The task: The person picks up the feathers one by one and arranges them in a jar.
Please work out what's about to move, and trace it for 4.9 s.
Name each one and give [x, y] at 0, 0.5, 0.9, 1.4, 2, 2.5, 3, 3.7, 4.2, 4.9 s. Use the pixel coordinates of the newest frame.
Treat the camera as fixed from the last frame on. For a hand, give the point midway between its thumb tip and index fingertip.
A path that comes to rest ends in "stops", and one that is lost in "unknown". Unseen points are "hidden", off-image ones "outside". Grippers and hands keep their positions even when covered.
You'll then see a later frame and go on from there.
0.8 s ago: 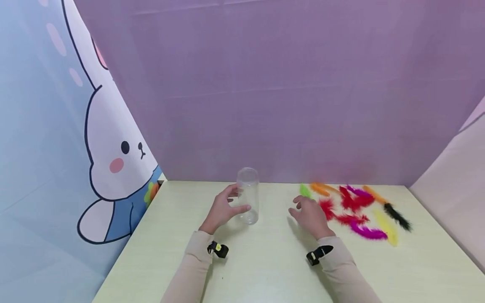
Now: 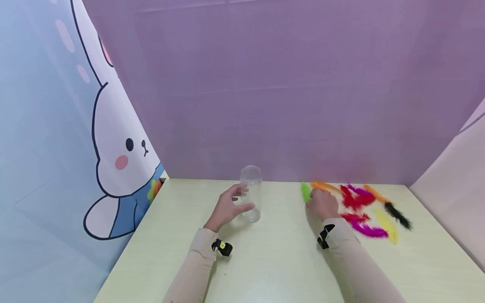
green feather: [306, 192] [306, 192] [307, 191] [300, 193] [297, 186] [295, 179] [294, 172] [282, 166] [272, 168] [264, 171]
right hand: [309, 203] [311, 201] [310, 200] [308, 194] [304, 188] [302, 180] [303, 172] [293, 165] [282, 167] [270, 168]

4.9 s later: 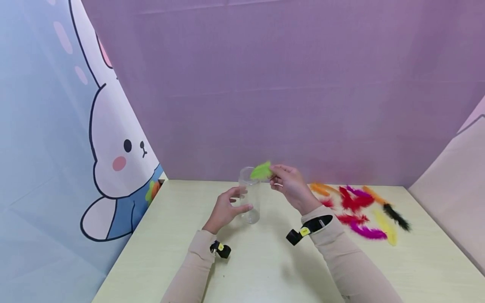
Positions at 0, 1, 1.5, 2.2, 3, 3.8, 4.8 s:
green feather: [261, 172] [250, 204] stops
right hand: [268, 169] [267, 176] [290, 189] [321, 198] [325, 221] [326, 215] [334, 203]

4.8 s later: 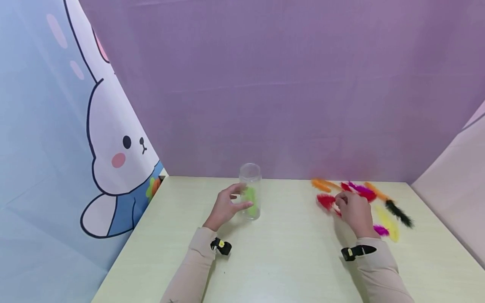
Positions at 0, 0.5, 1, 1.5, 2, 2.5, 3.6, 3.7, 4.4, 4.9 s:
red feather: [326, 201] [323, 198] [319, 195] [317, 191] [314, 189] [308, 181] [281, 155] [278, 154] [265, 158] [257, 164]
right hand: [335, 200] [334, 196] [333, 194] [332, 190] [331, 188] [325, 181] [300, 156] [298, 155] [282, 156] [270, 160]

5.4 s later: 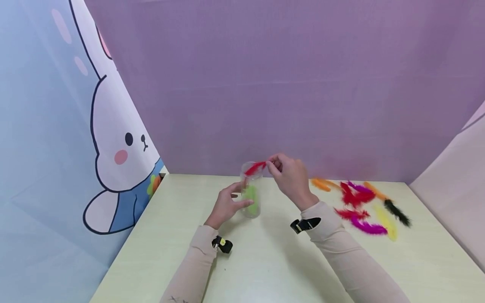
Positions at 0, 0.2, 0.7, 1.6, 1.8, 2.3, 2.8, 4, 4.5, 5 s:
red feather: [254, 168] [254, 169] [252, 171] [252, 197] stops
red feather: [352, 215] [352, 215] [352, 215] [352, 215] [352, 215] [352, 215] [352, 215] [352, 210] [349, 206] [348, 199]
right hand: [266, 163] [265, 163] [262, 164] [267, 170] [277, 175] [312, 189] [346, 188] [368, 213] [368, 213] [365, 200]

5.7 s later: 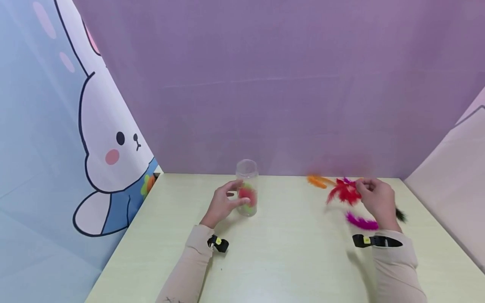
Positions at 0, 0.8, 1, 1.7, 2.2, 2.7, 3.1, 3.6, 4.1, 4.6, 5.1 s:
red feather: [338, 189] [317, 180] [313, 177] [294, 162] [279, 154] [267, 148] [261, 151] [255, 160] [251, 169] [248, 194] [248, 194]
right hand: [356, 183] [333, 176] [329, 174] [310, 159] [296, 150] [284, 145] [276, 147] [265, 156] [258, 161] [258, 163] [279, 171]

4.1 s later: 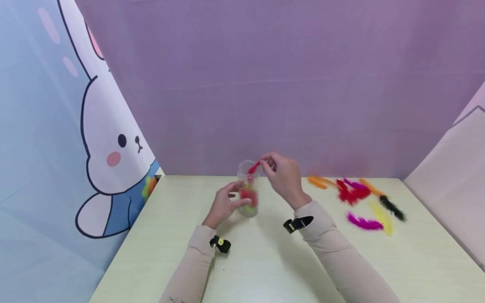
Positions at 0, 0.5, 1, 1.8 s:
red feather: [252, 170] [250, 195] stops
right hand: [259, 162] [259, 165] [280, 172] [329, 186]

